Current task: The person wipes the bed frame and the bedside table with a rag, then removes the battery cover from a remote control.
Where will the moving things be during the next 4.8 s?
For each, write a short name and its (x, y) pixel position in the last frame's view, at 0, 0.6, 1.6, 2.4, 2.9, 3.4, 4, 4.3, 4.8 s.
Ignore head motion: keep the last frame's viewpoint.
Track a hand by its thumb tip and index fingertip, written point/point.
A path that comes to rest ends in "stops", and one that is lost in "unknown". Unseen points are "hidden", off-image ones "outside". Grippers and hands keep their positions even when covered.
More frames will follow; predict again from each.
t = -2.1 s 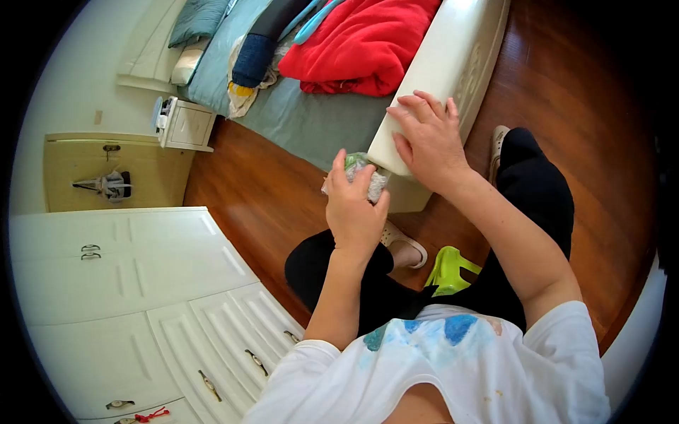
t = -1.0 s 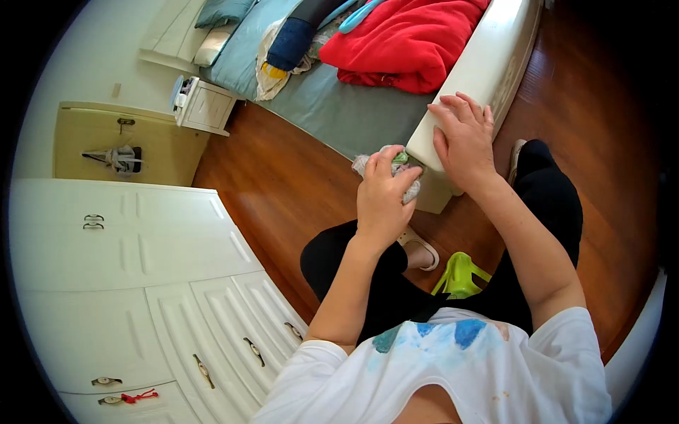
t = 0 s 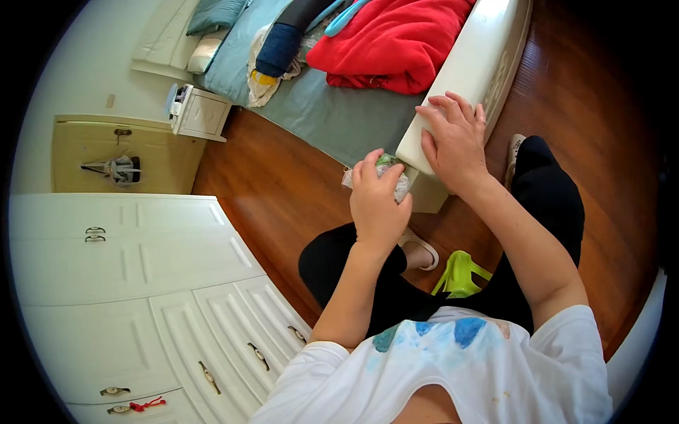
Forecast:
grey and green cleaning rag: (383, 176) (383, 175) (380, 196) (367, 216) (387, 224) (366, 192) (367, 190) (361, 190) (372, 203)
left hand: (402, 192)/(400, 168) (400, 189)/(397, 166) (392, 218)/(393, 197) (378, 226)/(371, 213) (385, 222)/(376, 212) (381, 204)/(376, 187) (385, 203)/(380, 185) (379, 202)/(369, 185) (387, 217)/(380, 196)

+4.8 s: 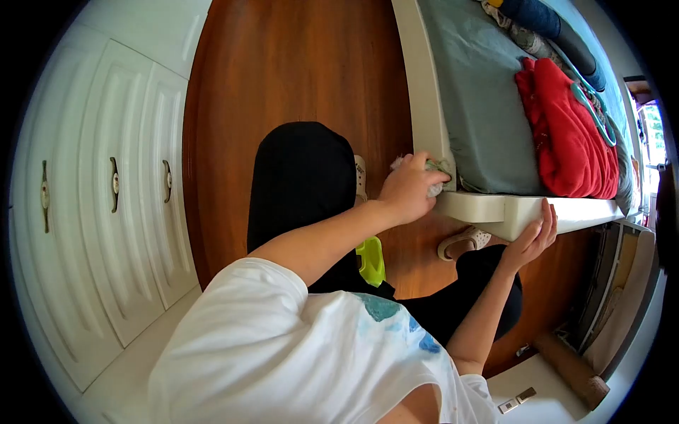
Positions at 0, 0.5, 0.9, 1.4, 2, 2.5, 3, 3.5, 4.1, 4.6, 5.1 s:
grey and green cleaning rag: (431, 173) (428, 177) (423, 193) (424, 195) (414, 169) (423, 199) (413, 154) (414, 179) (424, 164) (414, 167) (430, 167)
left hand: (428, 197)/(445, 179) (425, 203)/(443, 190) (422, 203)/(433, 191) (423, 206)/(433, 188) (437, 200)/(445, 185) (417, 218)/(434, 202) (435, 174)/(447, 163) (435, 208)/(450, 189) (442, 191)/(452, 184) (434, 199)/(451, 190) (433, 197)/(449, 185)
right hand: (540, 223)/(546, 201) (541, 223)/(545, 200) (539, 218)/(548, 200) (524, 194)/(528, 182) (477, 138)/(478, 136) (486, 149)/(485, 143) (522, 174)/(526, 171) (530, 175)/(529, 175) stops

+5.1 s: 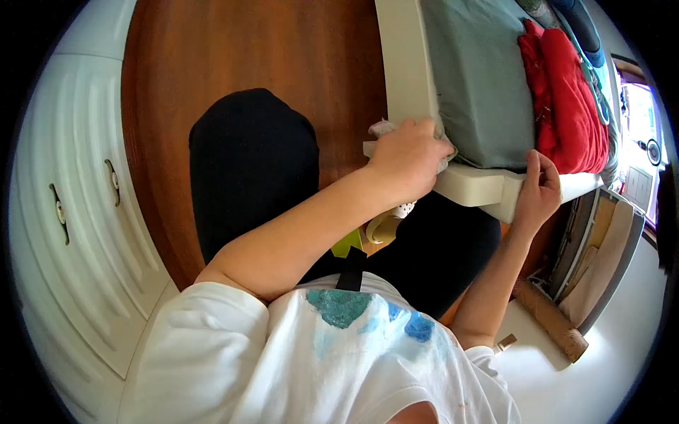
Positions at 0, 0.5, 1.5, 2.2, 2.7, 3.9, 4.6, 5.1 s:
grey and green cleaning rag: (416, 136) (425, 117) (372, 135) (410, 120) (414, 154) (394, 154) (412, 158) (447, 175)
left hand: (421, 173)/(438, 158) (422, 146)/(437, 128) (399, 167)/(413, 156) (409, 142)/(421, 118) (413, 168)/(422, 152) (395, 162)/(399, 146) (412, 164)/(408, 145) (449, 211)/(460, 192)

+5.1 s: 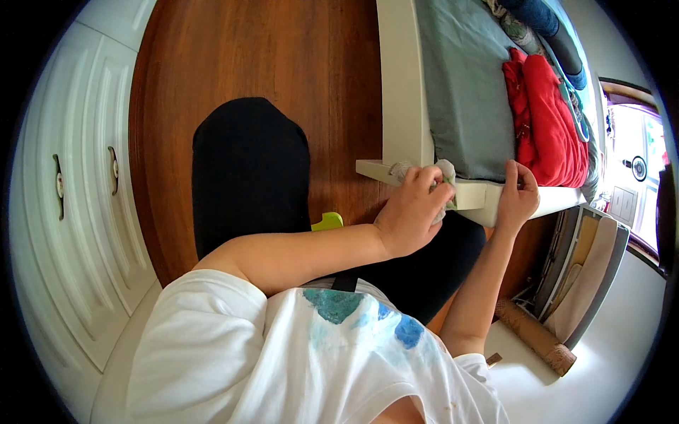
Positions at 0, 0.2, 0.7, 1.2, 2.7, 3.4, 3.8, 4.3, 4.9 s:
grey and green cleaning rag: (436, 180) (440, 191) (442, 174) (437, 162) (430, 156) (433, 162) (437, 163) (448, 177) (452, 168)
left hand: (437, 214)/(448, 194) (440, 230)/(454, 213) (455, 214)/(458, 206) (461, 207)/(466, 200) (467, 207)/(464, 202) (443, 219)/(450, 215) (468, 209)/(468, 205) (460, 228)/(461, 227) (478, 217)/(478, 214)

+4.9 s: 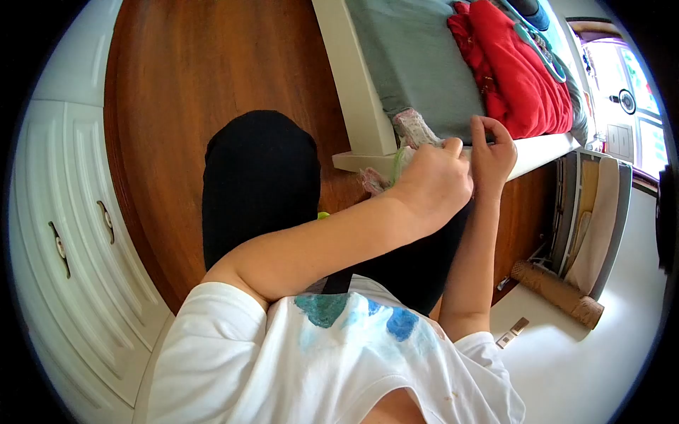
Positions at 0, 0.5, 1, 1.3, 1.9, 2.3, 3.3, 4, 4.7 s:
grey and green cleaning rag: (408, 143) (404, 163) (415, 151) (422, 181) (407, 152) (411, 227) hidden hidden (393, 147)
left hand: (449, 189)/(448, 185) (428, 228)/(437, 222) (457, 192)/(454, 187) (444, 235)/(448, 228) (451, 190)/(454, 184) (413, 269)/(421, 261) (431, 174)/(436, 155) (388, 112)/(388, 98) (405, 131)/(411, 113)

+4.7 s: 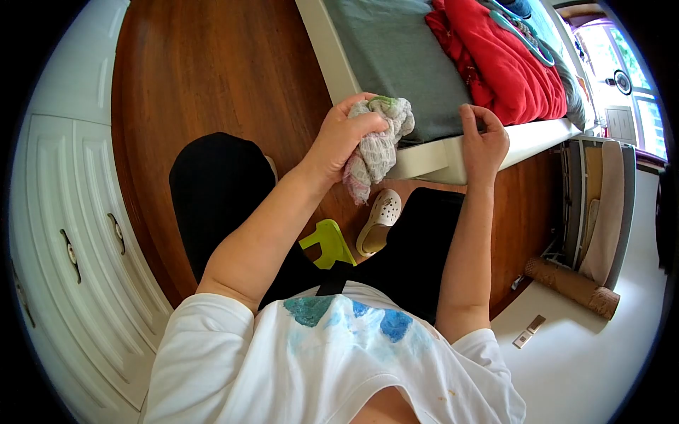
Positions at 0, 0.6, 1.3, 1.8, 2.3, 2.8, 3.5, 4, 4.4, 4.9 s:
left hand: (385, 123)/(391, 107) (391, 139)/(396, 130) (389, 141)/(391, 132) (389, 140)/(390, 131) stops

